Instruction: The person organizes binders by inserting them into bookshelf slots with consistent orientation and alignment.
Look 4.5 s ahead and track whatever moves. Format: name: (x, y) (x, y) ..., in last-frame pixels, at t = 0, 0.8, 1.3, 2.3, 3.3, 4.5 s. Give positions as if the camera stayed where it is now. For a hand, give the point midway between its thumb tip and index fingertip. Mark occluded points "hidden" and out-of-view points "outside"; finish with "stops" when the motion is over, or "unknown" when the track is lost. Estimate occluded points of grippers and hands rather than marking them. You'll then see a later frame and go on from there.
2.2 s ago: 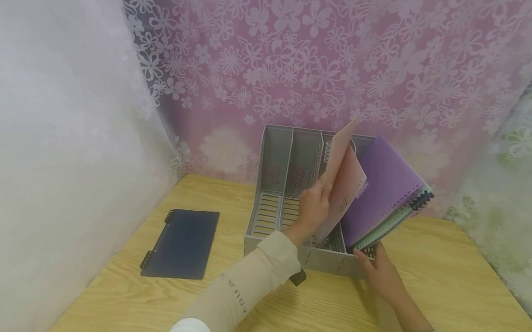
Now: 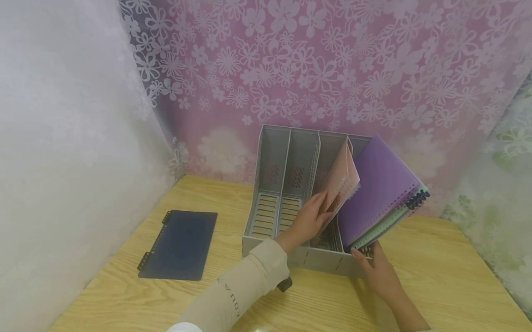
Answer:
left hand: (334, 200) (334, 203) (331, 201) (308, 215) (284, 219) (220, 208)

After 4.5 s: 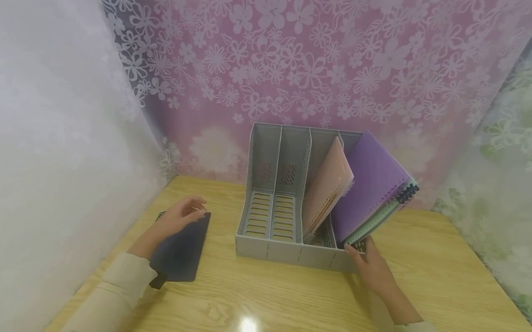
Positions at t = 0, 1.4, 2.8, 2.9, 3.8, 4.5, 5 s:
navy blue ring notebook: (177, 248) (174, 247) (177, 243) (178, 241) (185, 229) (187, 207) (187, 199)
left hand: (212, 208) (170, 224) (173, 228) (172, 223) (182, 208) (181, 197) (181, 189)

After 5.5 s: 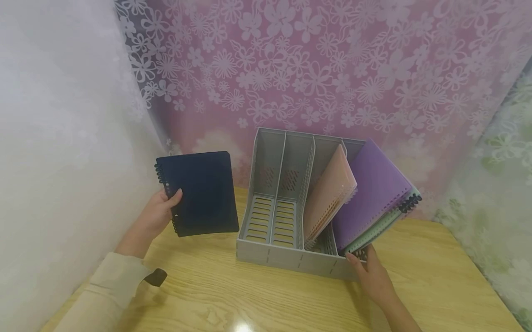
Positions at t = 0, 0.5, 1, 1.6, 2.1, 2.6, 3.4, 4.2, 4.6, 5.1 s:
navy blue ring notebook: (199, 194) (210, 187) (221, 183) (240, 181) (252, 180) (268, 177) (287, 181) (297, 177) (301, 176) (302, 180)
left hand: (192, 184) (201, 177) (213, 174) (234, 173) (246, 172) (261, 174) (282, 178) (292, 181) (300, 181) (301, 185)

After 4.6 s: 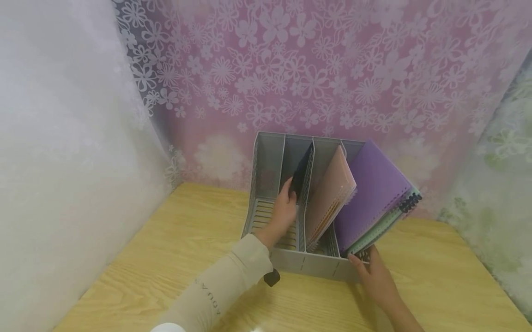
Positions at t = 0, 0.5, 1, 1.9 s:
navy blue ring notebook: (301, 178) (302, 182) (305, 182) (304, 189)
left hand: (300, 183) (302, 187) (305, 189) (307, 198)

